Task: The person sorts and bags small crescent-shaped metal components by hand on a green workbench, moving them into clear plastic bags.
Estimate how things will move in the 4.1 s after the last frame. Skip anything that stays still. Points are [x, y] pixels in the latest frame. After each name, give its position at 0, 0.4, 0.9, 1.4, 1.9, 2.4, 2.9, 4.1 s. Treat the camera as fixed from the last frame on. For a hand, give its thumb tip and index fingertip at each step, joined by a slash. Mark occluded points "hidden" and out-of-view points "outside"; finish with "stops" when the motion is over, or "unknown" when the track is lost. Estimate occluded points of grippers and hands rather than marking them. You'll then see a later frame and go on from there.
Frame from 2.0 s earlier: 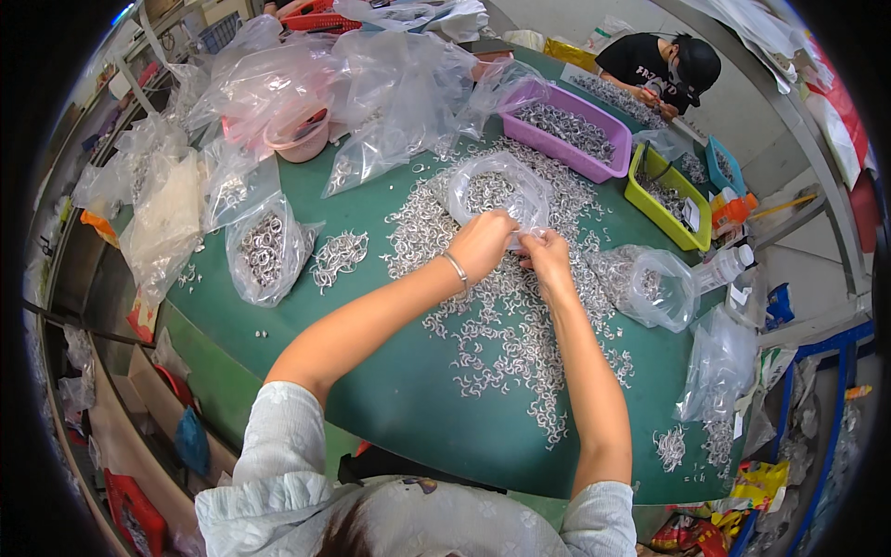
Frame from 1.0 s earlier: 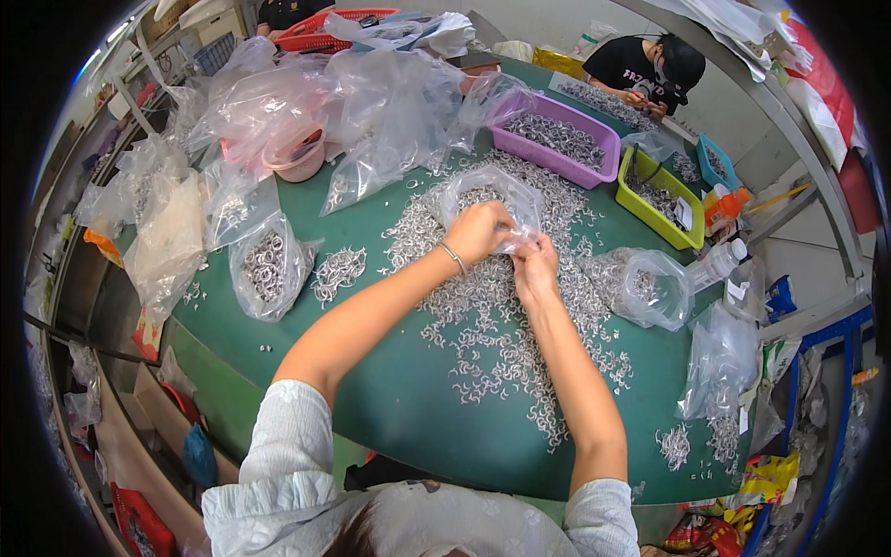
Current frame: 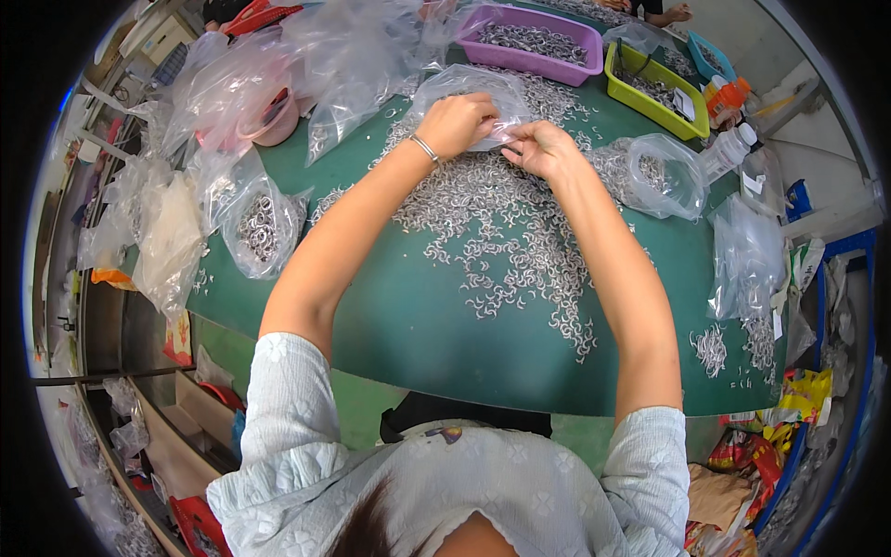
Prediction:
bunch of loose metal crescents: [519, 272] [519, 272] [519, 272] [519, 272] [519, 272] [519, 272] [542, 284] [547, 315]
left hand: [490, 124]/[494, 118] [495, 139]/[497, 142] [554, 303]/[542, 320] [605, 330]/[595, 352] [577, 339]/[580, 343] [527, 330]/[536, 319] [538, 321]/[548, 283] [490, 326]/[505, 298]
right hand: [508, 128]/[500, 123] [559, 218]/[556, 206] [577, 351]/[585, 322] [601, 345]/[611, 330] [666, 311]/[672, 302] [757, 209]/[759, 200] [549, 334]/[559, 290] [589, 334]/[599, 304]

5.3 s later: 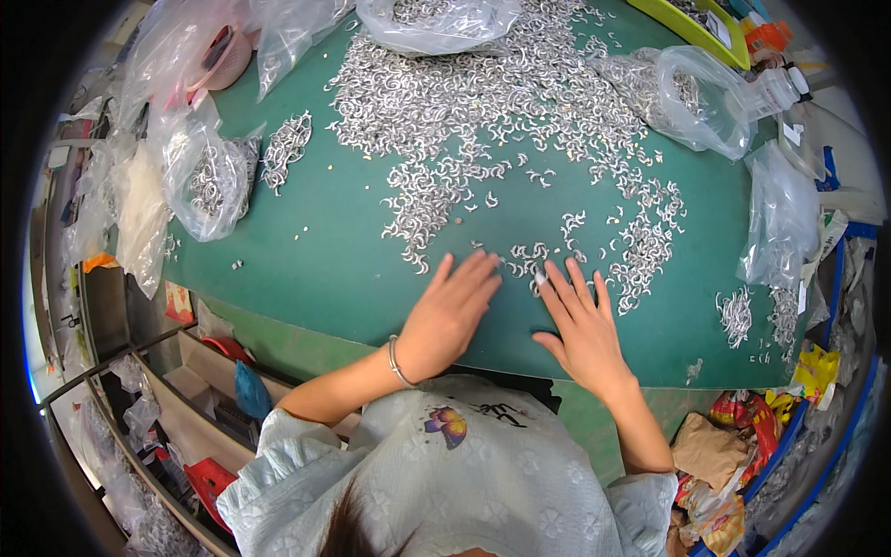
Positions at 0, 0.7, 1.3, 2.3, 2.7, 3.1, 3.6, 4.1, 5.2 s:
bunch of loose metal crescents: [533, 260] [531, 269] [536, 275] [536, 275] [536, 275] [536, 275] [534, 267] [525, 270] [545, 283]
left hand: [479, 310]/[500, 283] [454, 275]/[477, 249] [489, 277]/[497, 258] [509, 328]/[518, 300] [253, 282]/[244, 268] [222, 360]/[220, 346] [522, 307]/[548, 288] [505, 301]/[526, 284] [498, 327]/[522, 287]
right hand: [537, 336]/[541, 285] [539, 304]/[543, 269] [546, 307]/[545, 285] [613, 321]/[634, 308] [757, 372]/[768, 375] [765, 361]/[775, 359] [744, 350]/[754, 347] [768, 362]/[774, 362] [615, 288]/[626, 255]

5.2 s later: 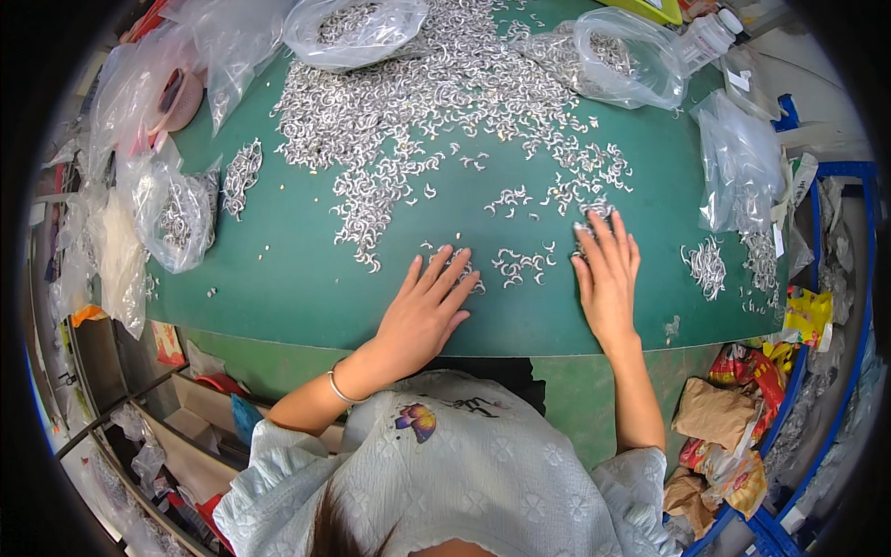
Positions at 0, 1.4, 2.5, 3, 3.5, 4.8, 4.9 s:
bunch of loose metal crescents: [501, 265] [505, 257] [503, 267] [490, 262] [465, 209] [453, 218] [452, 219]
left hand: [461, 314]/[477, 271] [472, 274]/[507, 247] [508, 320]/[540, 286] [498, 322]/[529, 280] [439, 245]/[472, 214] [448, 256]/[467, 217] [444, 264]/[465, 227]
right hand: [573, 259]/[578, 224] [528, 248]/[541, 200] [535, 295]/[558, 249] [549, 303]/[538, 273] [567, 280]/[581, 240] [532, 180]/[539, 144] [518, 224]/[521, 182]

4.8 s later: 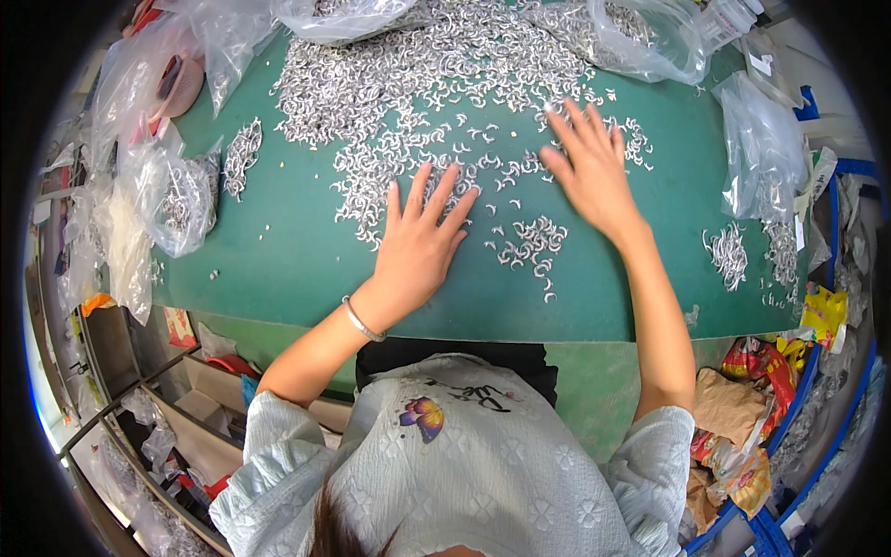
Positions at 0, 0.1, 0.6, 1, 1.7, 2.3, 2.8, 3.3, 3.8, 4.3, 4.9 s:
bunch of loose metal crescents: [459, 195] [457, 197] [476, 218] [481, 220] [462, 206] stops
left hand: [454, 236]/[474, 194] [450, 244]/[472, 205] [484, 289]/[514, 255] [484, 287]/[494, 232] [516, 314]/[545, 278] [503, 304]/[524, 262] [505, 295]/[531, 252] [532, 307]/[568, 270] [524, 302]/[549, 274] [537, 295]/[557, 267] [533, 303]/[552, 284]
right hand: [543, 155]/[550, 118] [528, 202]/[530, 157] [558, 306]/[565, 253] [531, 291]/[552, 237] [547, 255]/[551, 206] [604, 273]/[612, 232] [573, 304]/[590, 255] [578, 301]/[596, 251] [618, 298]/[647, 252] [568, 331]/[577, 280] [564, 293]/[583, 241]

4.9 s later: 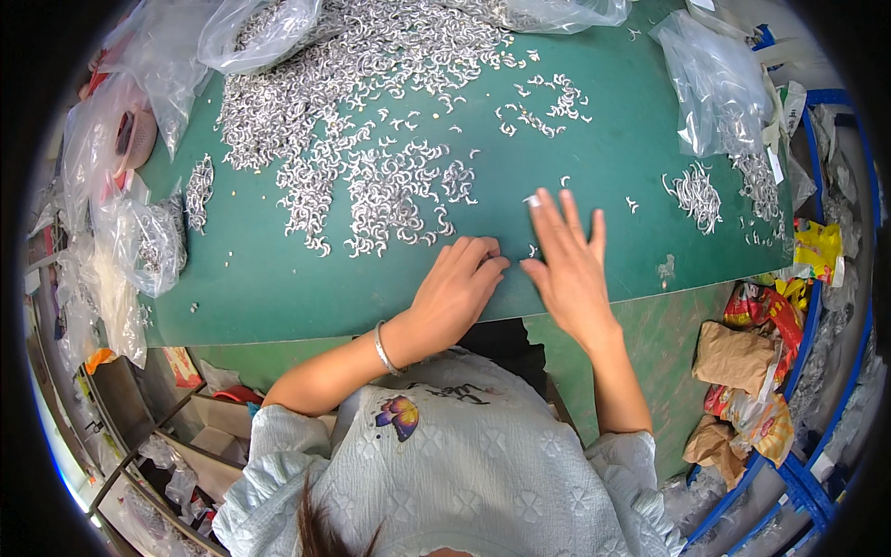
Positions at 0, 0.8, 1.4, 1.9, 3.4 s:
left hand: [492, 281]/[507, 259] [488, 284]/[519, 257] [485, 296]/[526, 262] [488, 309]/[521, 276] [475, 269]/[508, 240]
right hand: [524, 266]/[534, 209] [559, 229]/[582, 179] [562, 109]/[570, 75] [549, 262]/[552, 208] [557, 299]/[573, 255]

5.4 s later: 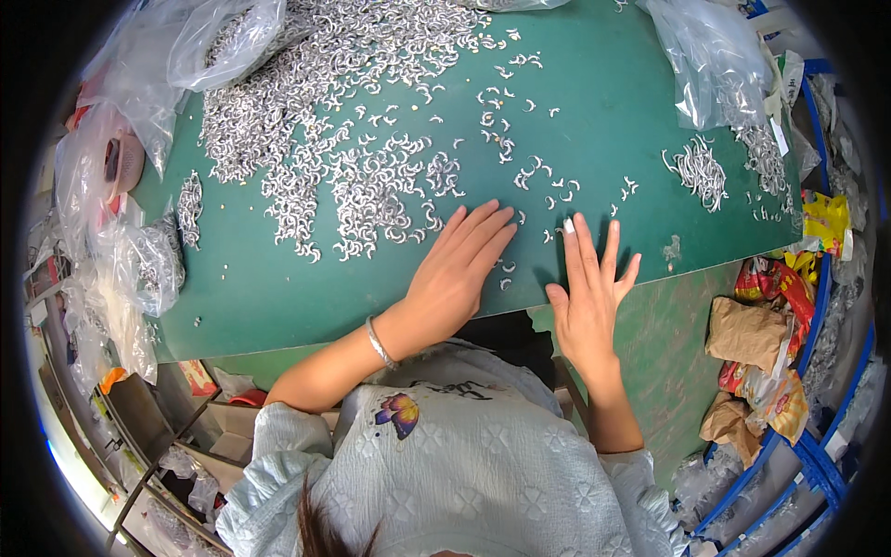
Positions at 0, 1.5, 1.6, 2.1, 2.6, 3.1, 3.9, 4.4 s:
left hand: [471, 263]/[509, 231] [490, 211]/[543, 172] [482, 220]/[533, 180] [453, 258]/[493, 219] [477, 236]/[524, 199] [475, 239]/[520, 203] [482, 242]/[520, 204] [487, 256]/[527, 224]
right hand: [541, 286]/[564, 230] [563, 272]/[582, 206] [558, 293]/[583, 226] [496, 329]/[516, 256] [546, 219]/[561, 172] [523, 227]/[531, 171] [570, 292]/[583, 230] [563, 295]/[590, 241]

